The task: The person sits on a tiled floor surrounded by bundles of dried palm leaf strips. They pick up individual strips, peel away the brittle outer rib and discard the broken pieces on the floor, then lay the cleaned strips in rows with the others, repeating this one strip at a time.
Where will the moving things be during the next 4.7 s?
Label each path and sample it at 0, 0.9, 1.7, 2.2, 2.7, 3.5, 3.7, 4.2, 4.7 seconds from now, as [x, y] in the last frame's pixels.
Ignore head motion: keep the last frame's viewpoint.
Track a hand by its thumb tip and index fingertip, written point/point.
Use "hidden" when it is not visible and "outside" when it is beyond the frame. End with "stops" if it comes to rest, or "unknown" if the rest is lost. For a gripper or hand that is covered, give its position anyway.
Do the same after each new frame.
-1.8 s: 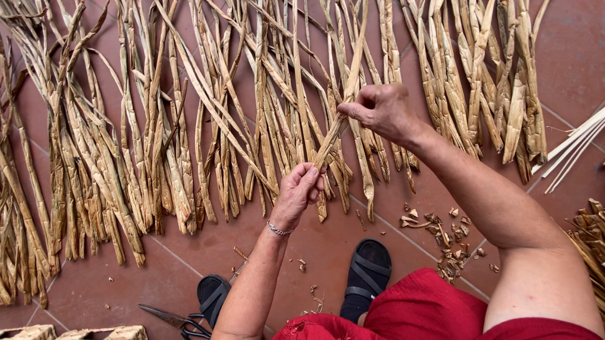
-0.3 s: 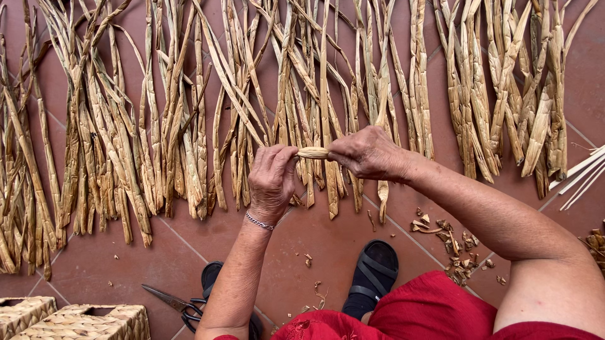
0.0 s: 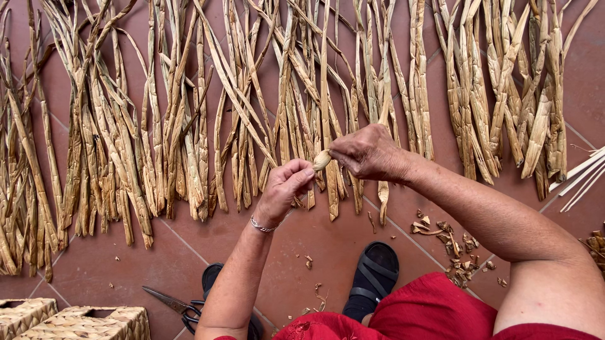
dried palm leaf strip: [384, 113] [380, 110] [366, 110] [408, 112] [363, 106] [365, 123] [365, 123] hidden hidden
long dried palm leaf strip: hidden hidden hidden hidden hidden [454, 95] [453, 93] [380, 76] [409, 114]
left hand: [309, 169]/[311, 171] [319, 160]/[319, 155] [335, 180]/[331, 164] [364, 210]/[370, 211] [371, 210]/[377, 215] [388, 210]/[385, 201] [385, 206]/[384, 198] [341, 159]/[338, 148] [294, 181]/[292, 148]
right hand: [332, 153]/[337, 156] [332, 152]/[342, 156] [377, 83]/[362, 91] [434, 27]/[421, 32] [431, 22]/[429, 31] [439, 125]/[459, 122] [442, 114]/[450, 114] [363, 135]/[368, 136] [343, 155]/[331, 145]

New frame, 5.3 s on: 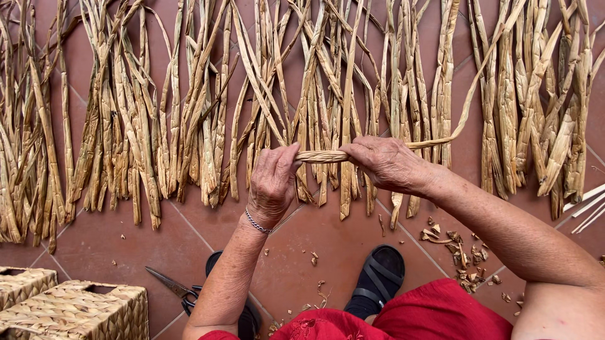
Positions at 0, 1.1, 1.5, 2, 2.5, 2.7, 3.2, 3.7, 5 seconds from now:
long dried palm leaf strip: [440, 141] [444, 146] [444, 130] [448, 138] [450, 128] [450, 126] [445, 122] [383, 77] [404, 98]
left hand: [299, 160]/[297, 144] [311, 166]/[309, 150] [311, 166]/[314, 170] [320, 164]/[316, 152] [343, 185]/[333, 157] [348, 180]/[339, 156] [328, 160]/[328, 156] [325, 176]/[330, 165] [370, 172]/[374, 190]
right hand: [357, 160]/[349, 154] [354, 160]/[351, 156] [349, 155]/[351, 153] [348, 158]/[350, 150] [348, 159]/[351, 155] [348, 163]/[350, 155] [338, 158]/[341, 149] [390, 83]/[376, 90] [415, 50]/[402, 66]

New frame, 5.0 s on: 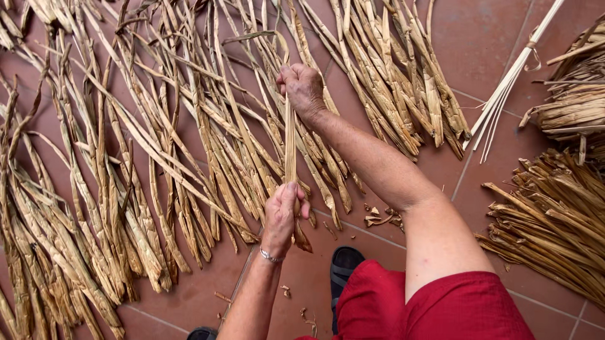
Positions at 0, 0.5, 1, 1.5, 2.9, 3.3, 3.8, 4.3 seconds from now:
long dried palm leaf strip: [289, 109] [306, 110] [286, 104] [292, 134] hidden hidden hidden hidden
wide dried palm leaf strip: [327, 98] [327, 98] [327, 98] [321, 97] [296, 134] [299, 144] [292, 148] [288, 148]
left hand: [289, 182]/[301, 195] [305, 210]/[316, 220] [306, 198]/[320, 200] [333, 208]/[329, 212] [218, 200]/[213, 193] [232, 203]/[235, 205] [225, 205]/[219, 200] [231, 207]/[233, 210]
right hand: [281, 67]/[280, 83] [302, 41]/[299, 54] [294, 17]/[306, 38] [341, 133]/[353, 129] [268, 169]/[264, 163] [267, 169]/[270, 169] [267, 186]/[268, 180] [256, 181]/[253, 175]

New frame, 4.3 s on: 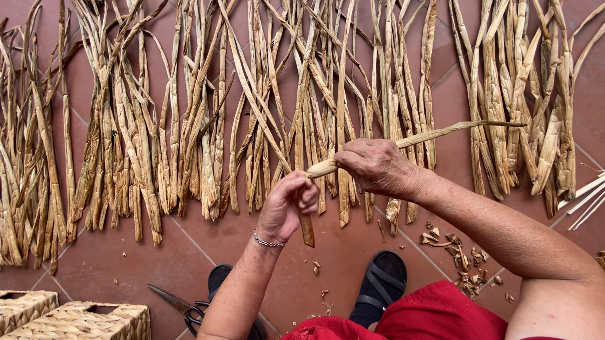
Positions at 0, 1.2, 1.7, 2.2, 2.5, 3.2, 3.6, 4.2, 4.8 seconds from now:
wide dried palm leaf strip: [389, 146] [392, 148] [390, 140] [436, 91] [399, 122] [410, 150] [410, 144] [419, 160] [419, 161]
left hand: [304, 179]/[304, 183] [335, 186]/[334, 167] [325, 169]/[327, 162] [310, 188]/[312, 171] [314, 193]/[304, 172] [290, 174]/[291, 162] [308, 192]/[314, 188] [303, 178]/[303, 167] [306, 181]/[302, 165]
right hand: [341, 166]/[340, 158] [341, 172]/[341, 165] [340, 156]/[341, 156] [377, 118]/[377, 117] [344, 163]/[331, 149] [344, 168]/[342, 163] [345, 158]/[337, 154] [344, 166]/[345, 165] [342, 167]/[345, 168]

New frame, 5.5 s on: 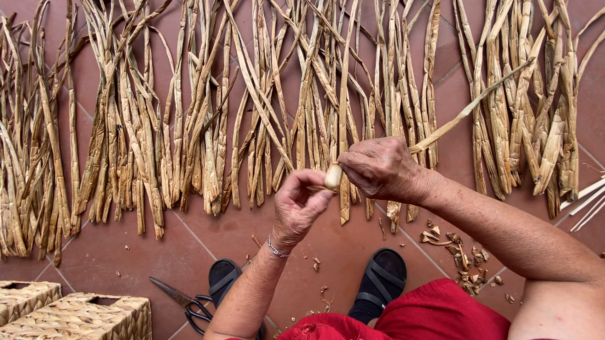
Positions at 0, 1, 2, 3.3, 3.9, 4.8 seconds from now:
wide dried palm leaf strip: [418, 147] [415, 148] [412, 96] [374, 126] [361, 125] [361, 125]
thin twisted palm leaf strip: hidden hidden hidden [449, 130] [444, 106] [444, 106]
left hand: [328, 193]/[322, 176] [315, 172]/[321, 159] [360, 208]/[363, 204] [377, 185]/[385, 168] [366, 191]/[369, 173] [366, 190]/[368, 173]
right hand: [342, 166]/[342, 160] [332, 164]/[345, 163] [420, 64]/[421, 63] [436, 155]/[444, 153] [482, 137]/[484, 142] [470, 133]/[475, 142]

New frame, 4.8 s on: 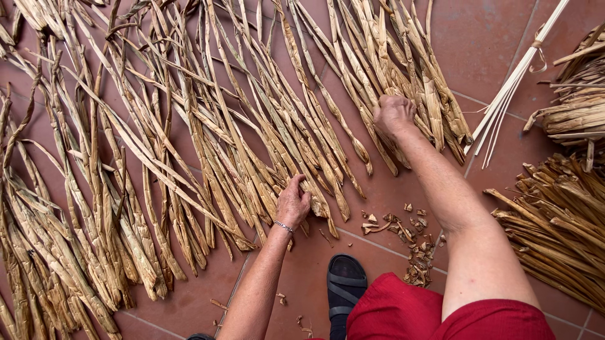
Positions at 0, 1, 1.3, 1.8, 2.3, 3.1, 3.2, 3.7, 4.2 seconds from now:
short dried palm leaf strip: [386, 90] [312, 102] [322, 128] [330, 140] [327, 146] [325, 142] [323, 145] [320, 145] [308, 136]
left hand: [308, 194]/[303, 177] [291, 187]/[289, 177] [253, 188]/[245, 180] [265, 194]/[267, 201] [250, 189]/[246, 185] [264, 201]/[267, 199] [266, 202]/[270, 202] [270, 198]/[268, 183] [261, 187]/[261, 181]
right hand: [373, 105]/[379, 111] [303, 147]/[295, 137] [290, 165]/[291, 161] [288, 157]/[294, 165] [276, 178]/[282, 174] [278, 176]/[281, 176] [278, 177]/[280, 177] [276, 180]/[277, 180] [268, 179]/[263, 170]

